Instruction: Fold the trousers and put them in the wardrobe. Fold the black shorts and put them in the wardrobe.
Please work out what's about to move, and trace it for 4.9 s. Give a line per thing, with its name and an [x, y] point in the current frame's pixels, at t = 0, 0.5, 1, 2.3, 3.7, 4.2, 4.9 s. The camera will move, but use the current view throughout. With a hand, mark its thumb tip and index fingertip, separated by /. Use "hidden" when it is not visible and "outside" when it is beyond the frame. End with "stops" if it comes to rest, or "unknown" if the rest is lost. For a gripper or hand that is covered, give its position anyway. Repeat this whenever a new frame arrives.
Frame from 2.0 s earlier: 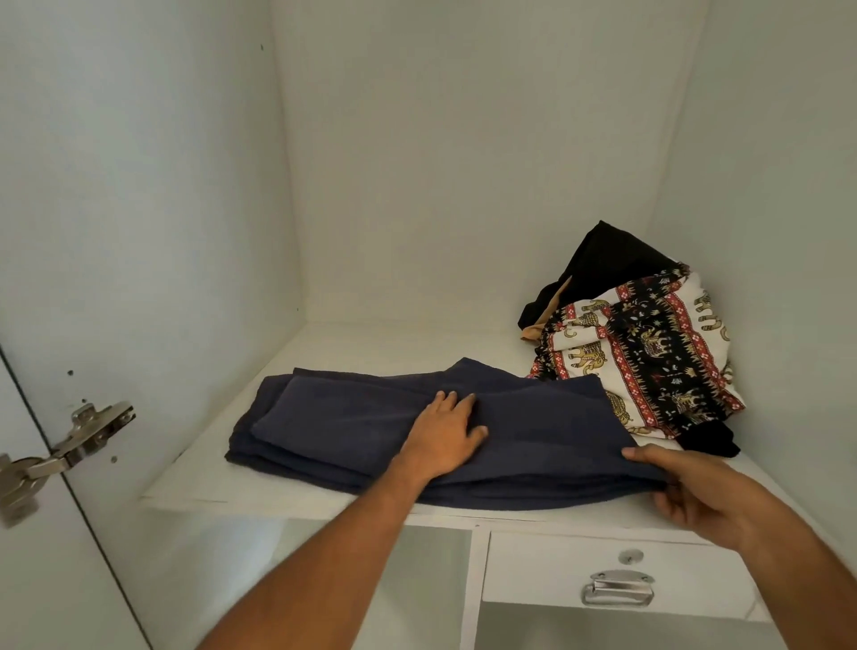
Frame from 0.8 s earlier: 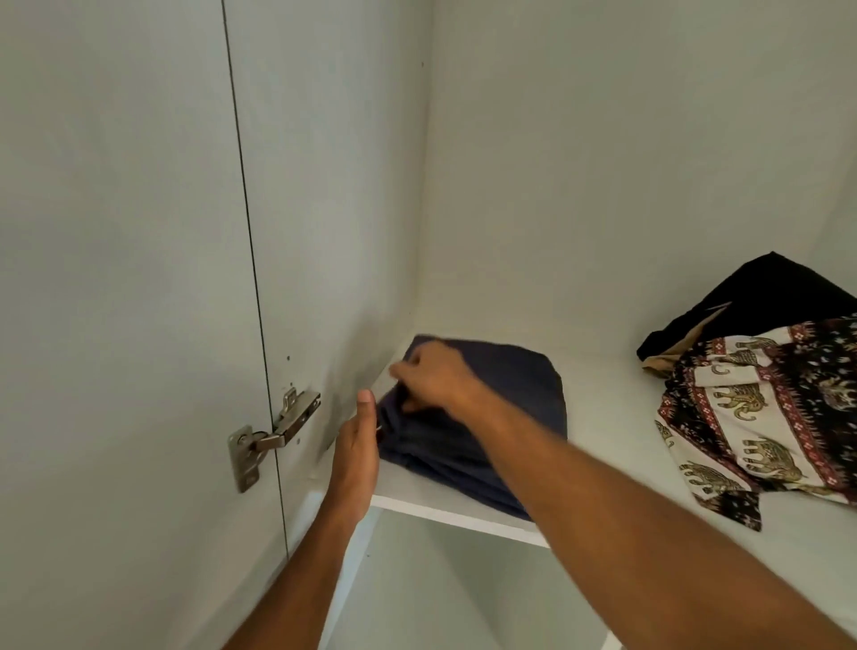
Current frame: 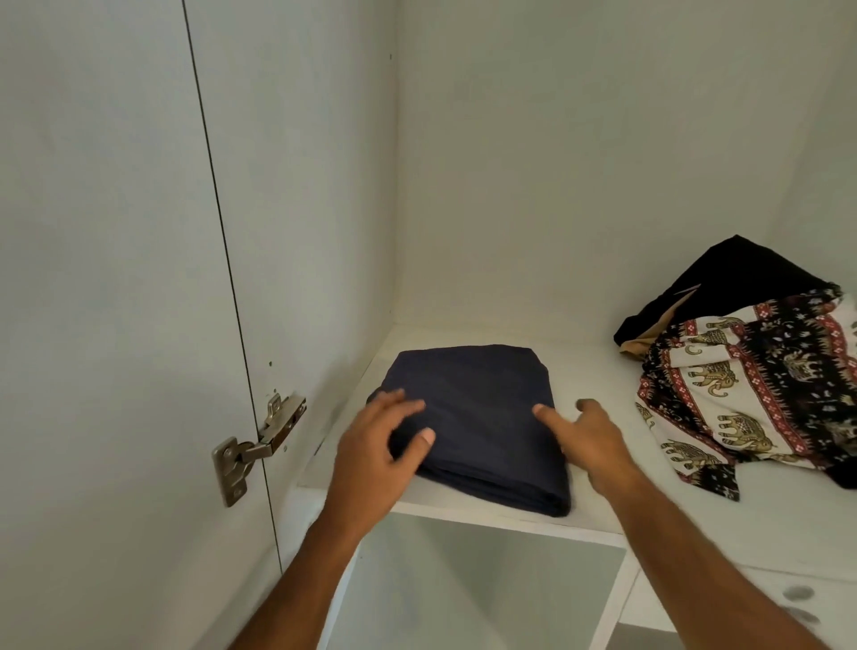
navy blue trousers: [475, 422] [485, 392] [507, 333] [438, 342] [403, 346] stops
black drawstring shorts: [734, 277] [734, 277] [734, 277] [734, 277] [734, 277] [741, 308] [730, 257]
elephant-print garment: [750, 389] [750, 389] [750, 389] [750, 389] [750, 389] outside [819, 396]
left hand: [425, 430]/[423, 404] [481, 466]/[435, 392] [451, 334]/[454, 311] [416, 407]/[386, 383] [678, 426]/[667, 395] [768, 294]/[709, 285] [802, 62]/[805, 61]
right hand: [532, 407]/[568, 409] [534, 342]/[532, 342] [530, 208]/[527, 223] [409, 375]/[424, 339] [795, 288]/[802, 284] [779, 365]/[820, 364] [783, 389]/[819, 392]

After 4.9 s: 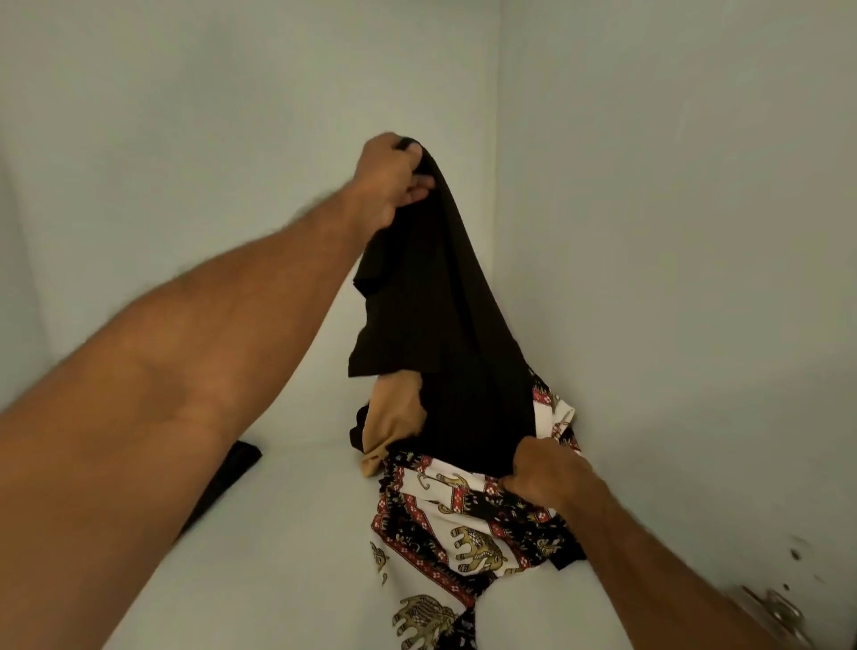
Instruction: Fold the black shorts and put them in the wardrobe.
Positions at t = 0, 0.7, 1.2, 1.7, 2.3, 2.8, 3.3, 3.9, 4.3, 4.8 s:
black drawstring shorts: [442, 335] [382, 273] [258, 305] [147, 460] [232, 514] outside outside outside outside outside
elephant-print garment: [469, 529] [499, 552] stops
left hand: [412, 149]/[417, 149] outside outside outside outside unknown
right hand: [497, 482]/[521, 482] [469, 336]/[480, 346] [352, 419]/[328, 470] [191, 514]/[134, 545] outside/[43, 557] unknown

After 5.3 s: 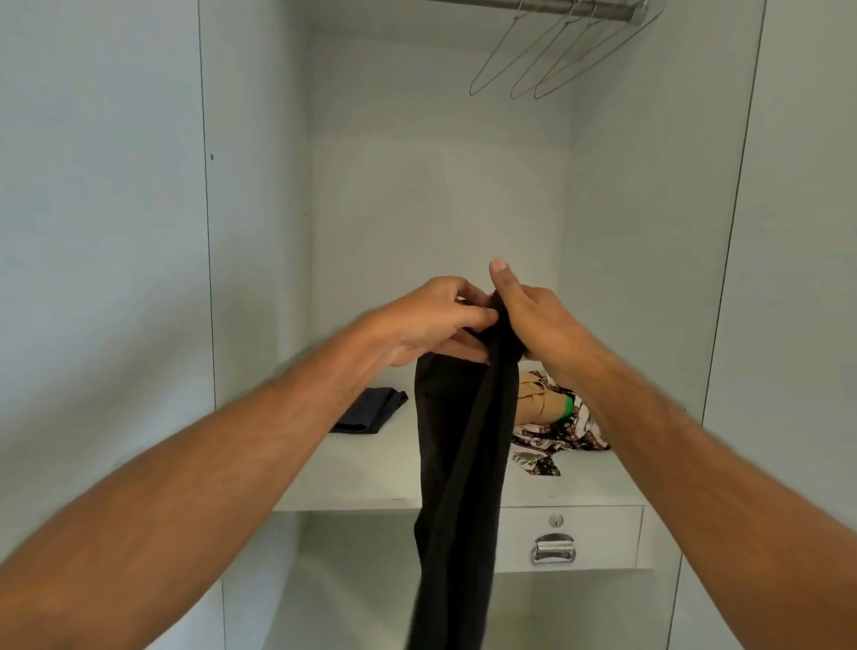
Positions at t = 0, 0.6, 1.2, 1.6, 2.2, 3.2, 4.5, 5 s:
black drawstring shorts: [462, 469] [486, 490] [484, 511] [489, 501] [503, 446] [479, 425] [439, 459] [434, 459]
left hand: [495, 322]/[494, 312] [463, 358]/[456, 331] [391, 532]/[399, 493] [373, 529]/[372, 517] [384, 446]/[389, 442] [429, 479]/[437, 489] [381, 487]/[391, 462] [379, 499]/[391, 482]
right hand: [483, 272]/[471, 306] [532, 335]/[522, 310] [494, 341]/[507, 338] [540, 316]/[535, 316] [542, 276]/[544, 280] [508, 381]/[509, 377] [488, 458]/[487, 447] [499, 501]/[477, 465]

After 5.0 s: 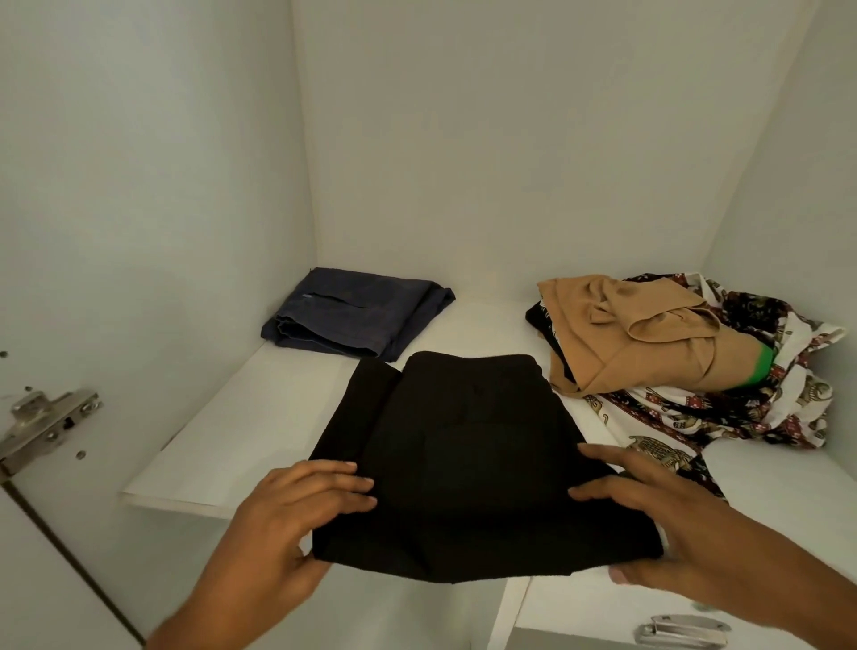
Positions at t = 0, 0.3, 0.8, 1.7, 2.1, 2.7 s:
black drawstring shorts: [475, 469] [467, 417] [421, 294] [362, 317] [359, 315] [360, 304]
left hand: [356, 544]/[384, 510] [347, 430]/[359, 405] [295, 184]/[298, 166] [346, 341]/[325, 309] [344, 349]/[325, 315] [354, 339]/[326, 308]
right hand: [603, 581]/[564, 493] [614, 449]/[597, 400] [545, 179]/[555, 152] [328, 292]/[347, 276] [330, 283]/[350, 273] [516, 334]/[514, 301]

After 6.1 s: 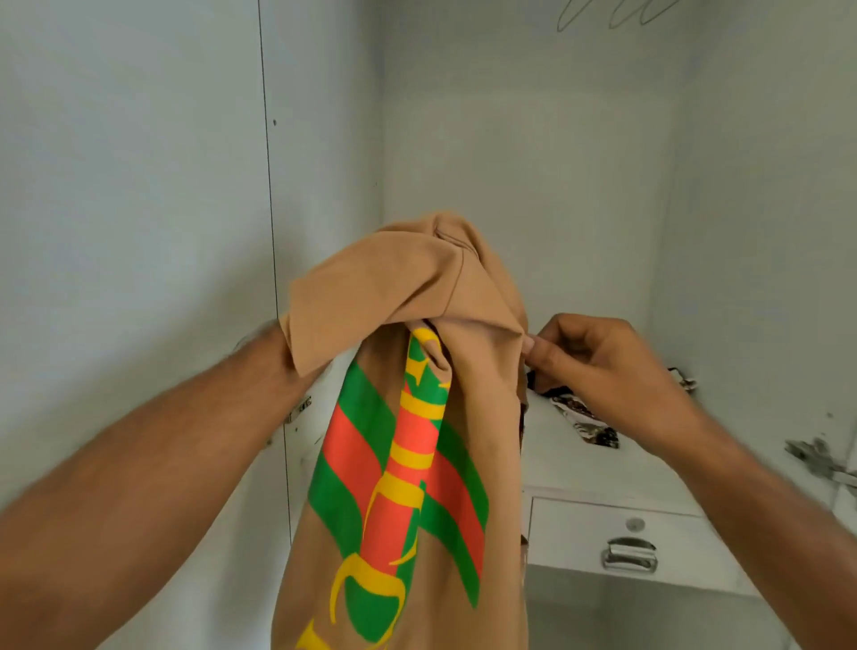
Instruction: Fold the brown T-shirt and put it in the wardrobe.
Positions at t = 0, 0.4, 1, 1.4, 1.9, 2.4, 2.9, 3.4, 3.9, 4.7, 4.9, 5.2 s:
brown Gucci T-shirt: [408, 442] [418, 473] [558, 571] [593, 578] [556, 559] [595, 549] [574, 567] [499, 512] [493, 477] [504, 510] [522, 492] [526, 471]
right hand: [520, 346]/[524, 361] [551, 379]/[550, 383] [539, 356]/[527, 370] [561, 367]/[548, 379] [584, 378]/[573, 385] [611, 385]/[597, 395] [644, 416]/[646, 423] [601, 525]/[593, 514] outside [698, 343]/[701, 344] [708, 323]/[705, 326] [746, 304]/[745, 308]

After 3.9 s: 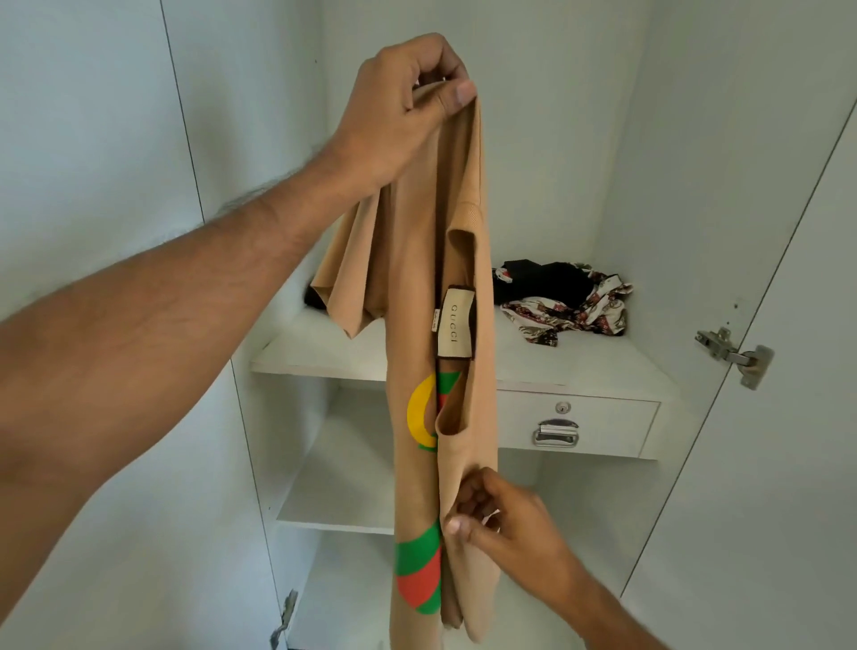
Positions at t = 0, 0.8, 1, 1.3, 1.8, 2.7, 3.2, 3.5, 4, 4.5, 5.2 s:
brown Gucci T-shirt: [428, 362] [443, 395] [459, 379] [463, 360] [478, 405] [518, 287] [669, 82] [654, 140] [480, 297] [431, 347] [456, 333]
left hand: [468, 77]/[458, 88] [270, 210]/[271, 219] [270, 200]/[274, 211] [310, 208]/[311, 218] [281, 225]/[283, 225] [362, 103]/[357, 110] outside [443, 84]/[446, 85] [373, 219]/[376, 219] [353, 264]/[350, 253] [308, 358]/[285, 360]
right hand: [441, 529]/[459, 512] [634, 230]/[636, 231] [646, 210]/[642, 213] [683, 189]/[682, 194] [679, 191]/[669, 194] [749, 42]/[759, 69] unknown

